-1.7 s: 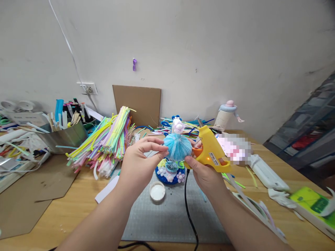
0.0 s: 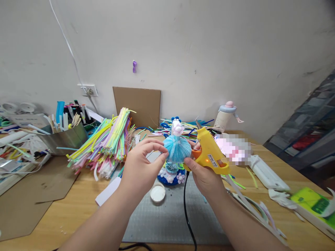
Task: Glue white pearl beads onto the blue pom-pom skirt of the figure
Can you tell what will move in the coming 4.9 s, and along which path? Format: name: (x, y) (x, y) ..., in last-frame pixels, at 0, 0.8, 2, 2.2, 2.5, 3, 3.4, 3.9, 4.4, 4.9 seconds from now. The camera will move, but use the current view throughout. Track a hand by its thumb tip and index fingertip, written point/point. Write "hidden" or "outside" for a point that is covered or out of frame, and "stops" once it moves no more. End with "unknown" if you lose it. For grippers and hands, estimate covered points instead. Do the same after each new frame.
yellow hot glue gun: (209, 151) (219, 151) (197, 211) (197, 206) (201, 198) (200, 200) (200, 199) (199, 199) (201, 192) (201, 191)
white pearl bead: hidden hidden hidden hidden (156, 178) (160, 189) (161, 191) (164, 192) (163, 215) (163, 239)
left hand: (166, 153)/(169, 154) (153, 158)/(152, 152) (160, 193)/(165, 197) (160, 186)/(163, 189) (156, 177)/(155, 179) (160, 189)/(160, 188) (162, 189)/(160, 188) (164, 189)/(162, 187) (154, 174)/(156, 171) (148, 204)/(152, 208)
right hand: (185, 155)/(191, 151) (197, 153)/(203, 151) (197, 237)/(198, 220) (195, 228)/(192, 218) (198, 221)/(189, 209) (197, 215)/(185, 204) (195, 215)/(184, 204) (194, 210)/(183, 202) (194, 201)/(192, 205) (196, 197)/(193, 202)

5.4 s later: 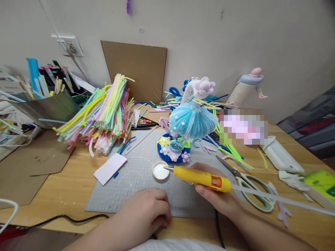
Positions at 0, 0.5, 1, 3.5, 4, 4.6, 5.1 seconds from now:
yellow hot glue gun: (202, 179) (212, 177) (212, 181) hidden (210, 186) (243, 204) (272, 115)
white pearl bead: (167, 186) (169, 155) (166, 163) (166, 175) (165, 173) (162, 167) (169, 133)
left hand: (165, 224)/(169, 226) (172, 156)/(167, 155) (167, 163)/(167, 160) (169, 177)/(165, 175) (167, 174)/(163, 173) (163, 167)/(159, 167) (172, 137)/(165, 135)
right hand: (194, 185)/(190, 180) (205, 185)/(199, 186) (205, 192)/(193, 186) unknown

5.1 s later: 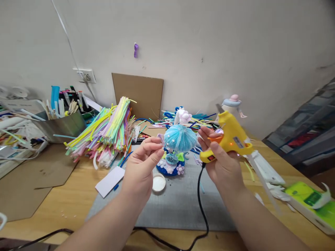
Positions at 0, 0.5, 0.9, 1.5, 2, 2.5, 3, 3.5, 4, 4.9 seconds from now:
yellow hot glue gun: (230, 136) (218, 138) (221, 144) (224, 143) (225, 145) (224, 146) stops
white pearl bead: (163, 148) (172, 150) (173, 153) (171, 154) (172, 149) stops
left hand: (165, 150)/(161, 149) (172, 152)/(170, 151) (173, 154)/(171, 154) (171, 155)/(171, 154) (172, 151)/(171, 150) (172, 150)/(173, 148) (173, 150)/(173, 148) (173, 150)/(174, 149) (173, 150)/(173, 150) (174, 153)/(165, 143)
right hand: (210, 141)/(214, 136) (190, 146)/(197, 132) (192, 145)/(202, 138) (196, 144)/(202, 140) (195, 144)/(202, 136) stops

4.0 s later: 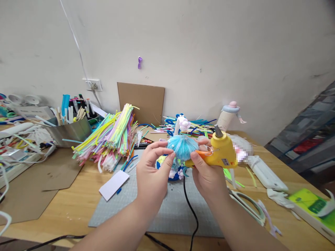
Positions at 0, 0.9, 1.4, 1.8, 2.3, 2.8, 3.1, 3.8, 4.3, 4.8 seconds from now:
yellow hot glue gun: (221, 152) (221, 152) (226, 156) (234, 196) (188, 188) (194, 180) (190, 181) (189, 180) (188, 180) (190, 183)
left hand: (174, 154)/(174, 153) (174, 157)/(167, 147) (163, 155)/(157, 146) (150, 172)/(150, 167) (155, 170)/(154, 174) (155, 173)/(157, 172) (164, 186)/(165, 186) (166, 190)/(168, 189) (165, 192)/(167, 191) (162, 170)/(159, 170)
right hand: (191, 150)/(200, 142) (193, 149)/(200, 142) (201, 153)/(205, 147) (214, 188)/(217, 187) (185, 192)/(184, 193) (185, 180)/(184, 181) (182, 182)/(183, 186) (182, 181)/(182, 184) (181, 182)/(182, 183) (181, 187)/(179, 187)

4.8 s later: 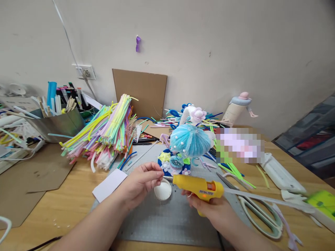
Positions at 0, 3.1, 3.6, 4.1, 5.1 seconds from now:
yellow hot glue gun: (199, 187) hidden hidden (210, 202) (207, 207)
white pearl bead: (163, 175) (165, 184) (165, 183) (164, 182) (145, 157)
left hand: (165, 172)/(161, 171) (165, 183)/(164, 184) (165, 182)/(164, 183) (164, 179)/(163, 182) (145, 154)/(143, 154)

